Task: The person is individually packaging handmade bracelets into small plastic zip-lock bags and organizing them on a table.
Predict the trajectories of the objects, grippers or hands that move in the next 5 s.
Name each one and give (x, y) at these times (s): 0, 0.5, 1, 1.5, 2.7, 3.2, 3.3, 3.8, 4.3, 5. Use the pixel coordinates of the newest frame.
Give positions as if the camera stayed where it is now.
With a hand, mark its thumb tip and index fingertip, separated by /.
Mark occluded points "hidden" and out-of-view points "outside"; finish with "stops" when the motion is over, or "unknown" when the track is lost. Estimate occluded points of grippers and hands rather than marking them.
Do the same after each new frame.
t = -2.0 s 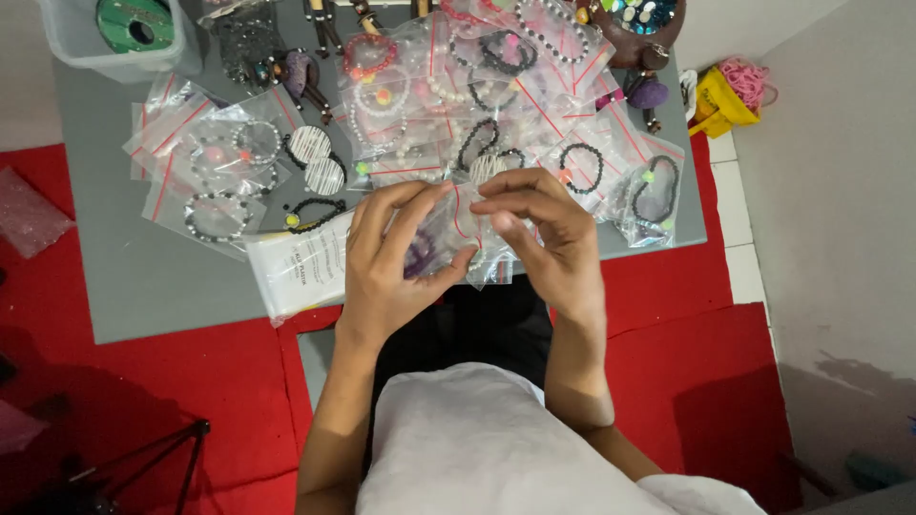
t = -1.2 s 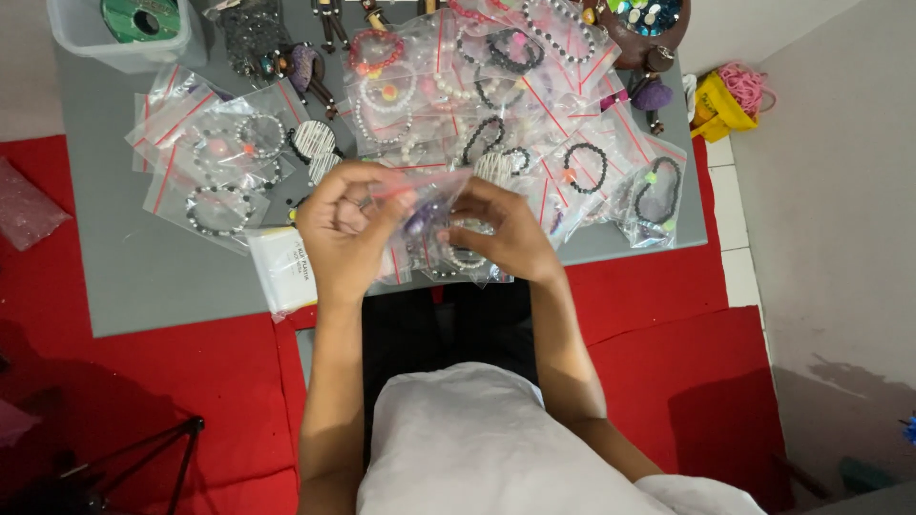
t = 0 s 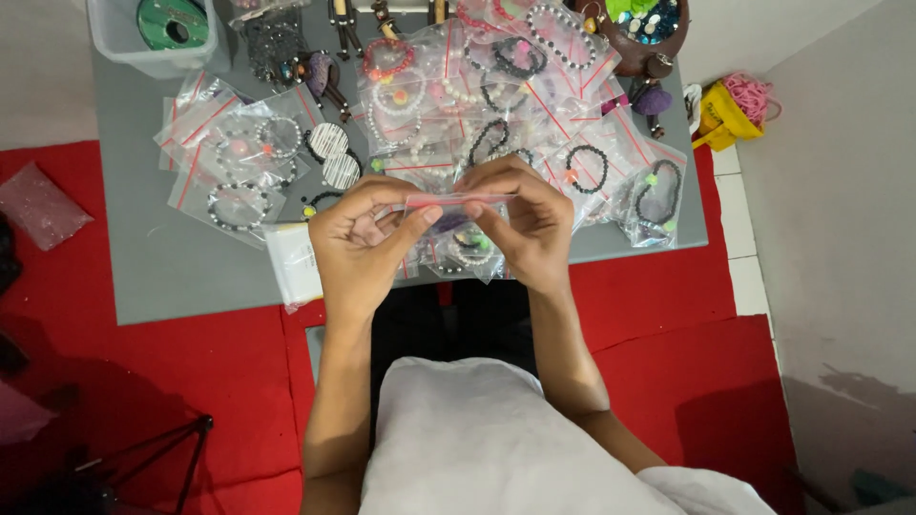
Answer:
zip-lock bag with purple bead bracelet: (448, 222) (457, 239) (459, 231) (455, 230) (450, 204) (453, 217) (458, 217) (454, 211) (451, 205) (450, 177)
left hand: (437, 207)/(424, 197) (449, 215)/(437, 207) (443, 208)/(435, 201) (439, 207)/(428, 196) (419, 181)/(412, 179) (426, 180)/(425, 182) (429, 182)/(424, 182) (432, 186)/(426, 183) (426, 179)/(421, 177) (428, 204)/(417, 154)
right hand: (462, 202)/(465, 199) (462, 224)/(476, 204) (453, 213)/(461, 206) (444, 205)/(454, 201) (496, 169)/(496, 169) (478, 214)/(473, 178) (465, 227)/(468, 176) (453, 184)/(459, 184) (471, 169)/(473, 174) (487, 166)/(487, 164)

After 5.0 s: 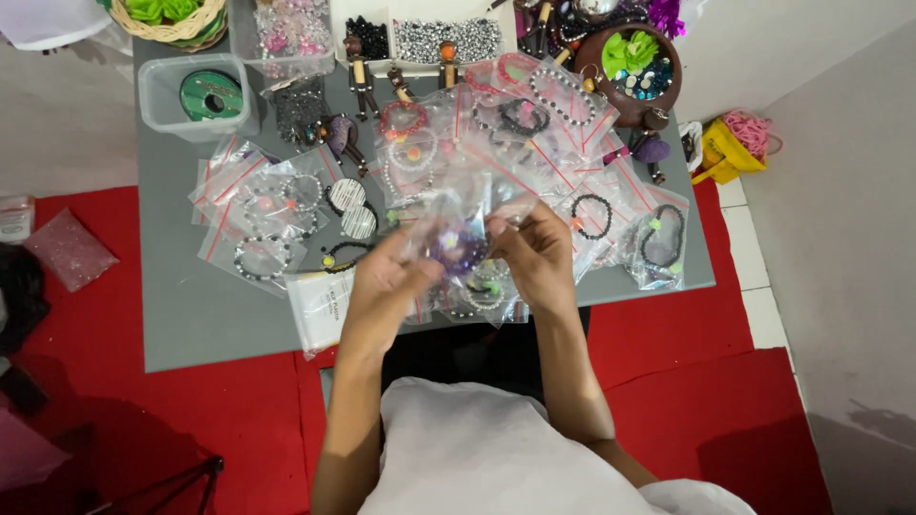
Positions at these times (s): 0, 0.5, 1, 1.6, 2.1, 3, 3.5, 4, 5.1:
zip-lock bag with purple bead bracelet: (464, 232) (463, 230) (456, 234) (500, 159) (474, 193) stops
black and white bead bracelet: (563, 96) (563, 96) (563, 96) (563, 96) (563, 96) (563, 96) (559, 107) (458, 270) (454, 284)
clear zip-lock bag with red strip: (568, 104) (568, 104) (568, 104) (568, 104) (568, 104) (568, 104) (562, 113) (469, 267) (468, 281)
left hand: (445, 263)/(434, 215) (420, 246)/(419, 224) (409, 241)/(394, 216) (416, 249)/(422, 220) (379, 245)/(386, 231) (324, 246)/(271, 225) (352, 237)/(327, 218) (512, 284)/(485, 241) (485, 291)/(479, 288)
right hand: (499, 221)/(498, 220) (496, 221)/(498, 204) (490, 253)/(495, 229) (564, 132)/(544, 114) (552, 156)/(558, 131) (584, 153)/(585, 135) (590, 134)/(581, 132) (511, 247)/(518, 206) (488, 272)/(484, 282)

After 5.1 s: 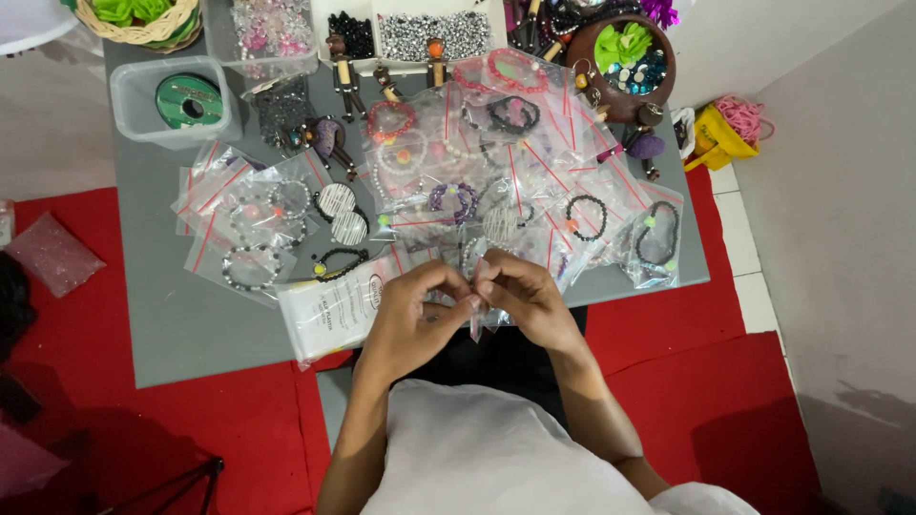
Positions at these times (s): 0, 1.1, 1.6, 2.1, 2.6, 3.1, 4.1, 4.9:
black and white bead bracelet: (447, 296) (448, 308) (470, 290) (460, 277) (451, 263) (455, 250) (442, 274) (463, 259)
clear zip-lock bag with red strip: (461, 292) (459, 304) (474, 289) (457, 254) (467, 265) (463, 255) (431, 257) (431, 257)
left hand: (478, 302)/(472, 299) (478, 299)/(466, 310) (457, 284)/(463, 290) (483, 278)/(481, 293) (428, 263)/(424, 246) (393, 257)/(395, 241) (437, 264)/(441, 253) (479, 279)/(469, 252)
right hand: (480, 282)/(477, 292) (476, 284)/(478, 296) (494, 281)/(494, 298) (483, 278)/(474, 263) (487, 268)/(497, 241) (506, 245)/(507, 226) (485, 288)/(479, 296) (474, 257)/(467, 251)

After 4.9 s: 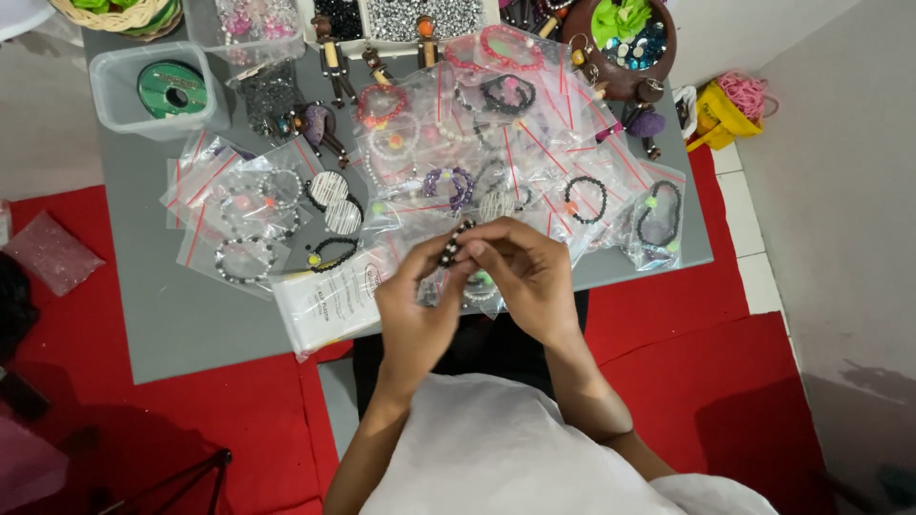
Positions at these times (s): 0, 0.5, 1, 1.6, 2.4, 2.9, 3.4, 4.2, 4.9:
black and white bead bracelet: (457, 243) (456, 249) (452, 248) (498, 228) (489, 245) (476, 250) (451, 248) (440, 254) (434, 248)
clear zip-lock bag with red strip: (418, 239) (418, 239) (418, 239) (424, 252) (429, 266) (441, 267) (439, 259) (457, 236) (453, 230)
left hand: (474, 264)/(462, 236) (444, 254)/(452, 246) (446, 254)/(445, 245) (426, 284)/(434, 226) (470, 286)/(443, 221) (488, 279)/(455, 217) (486, 268)/(445, 213) (451, 265)/(441, 228) (416, 245)/(416, 218)
right hand: (467, 241)/(460, 235) (451, 261)/(463, 243) (471, 254)/(481, 229) (518, 230)/(526, 212) (510, 244)/(517, 222) (492, 249)/(502, 230) (476, 262)/(472, 237) (485, 232)/(480, 218) (500, 207)/(501, 203)

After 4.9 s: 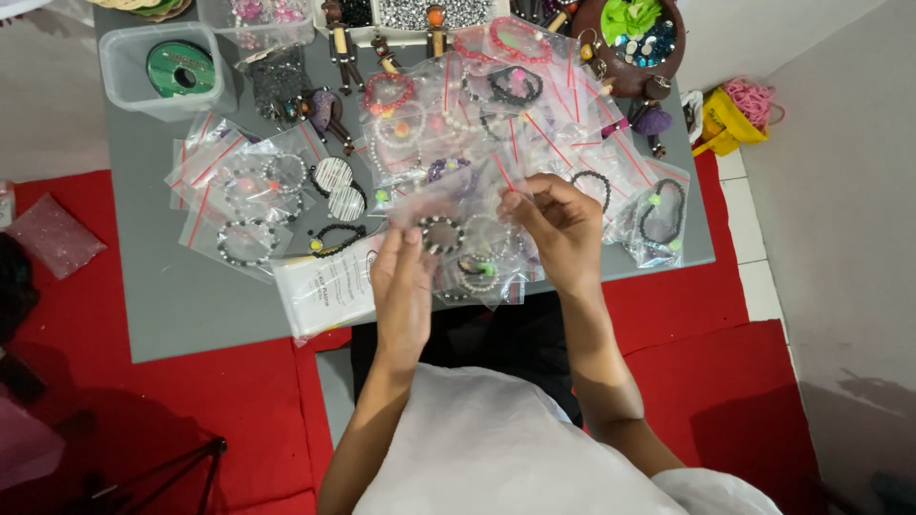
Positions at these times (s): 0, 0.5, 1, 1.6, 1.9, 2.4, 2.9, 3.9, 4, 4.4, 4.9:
black and white bead bracelet: (438, 235) (469, 284) (468, 289) (462, 285) (453, 276) (447, 270) (455, 226) (557, 56) stops
clear zip-lock bag with red strip: (458, 215) (472, 265) (469, 279) (462, 279) (450, 270) (446, 265) (457, 214) (567, 79) stops
empty clear zip-lock bag: hidden hidden hidden hidden hidden hidden hidden (421, 256) (421, 256) (421, 256) (436, 246)
left hand: (420, 231)/(421, 205) (464, 252)/(467, 246) (460, 261)/(468, 265) (439, 260)/(445, 270) (420, 249)/(424, 258) (415, 245)/(417, 252) (404, 244)/(388, 208) (340, 246)/(323, 232) (352, 248)/(333, 228) (399, 312)/(380, 238) (392, 303)/(366, 239)
right hand: (505, 195)/(507, 192) (495, 252)/(494, 250) (479, 268)/(477, 273) (475, 266)/(479, 256) (464, 254)/(470, 239) (460, 253)/(462, 227) (492, 199)/(479, 202) (556, 157)/(571, 147) (551, 179)/(558, 180) (437, 269)/(459, 264) (480, 239)/(477, 232)

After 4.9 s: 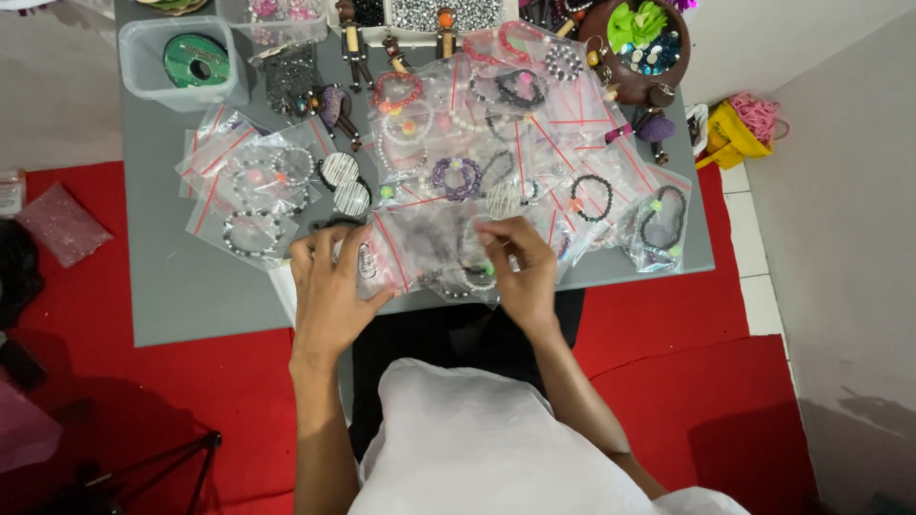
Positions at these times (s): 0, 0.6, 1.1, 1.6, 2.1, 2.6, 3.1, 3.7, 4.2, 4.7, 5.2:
empty clear zip-lock bag: (437, 240) (439, 247) (432, 240) (437, 235) (435, 232) (446, 253) (444, 252) (432, 255) (432, 296) (431, 267) (448, 262)
left hand: (391, 296)/(368, 231) (449, 286)/(428, 266) (439, 275)/(439, 267) (440, 270)/(444, 259) (447, 261)/(446, 262) (446, 276)/(433, 295) (438, 271)/(426, 285) (441, 249)/(437, 212) (422, 250)/(423, 243) (438, 237)/(404, 219) (436, 250)/(432, 256)
right hand: (480, 235)/(476, 227) (443, 273)/(457, 270) (431, 288)/(439, 280) (441, 280)/(447, 272) (444, 270)/(456, 264) (458, 275)/(462, 288) (455, 263)/(458, 257) (463, 266)/(465, 247) (472, 260)/(471, 258) stops

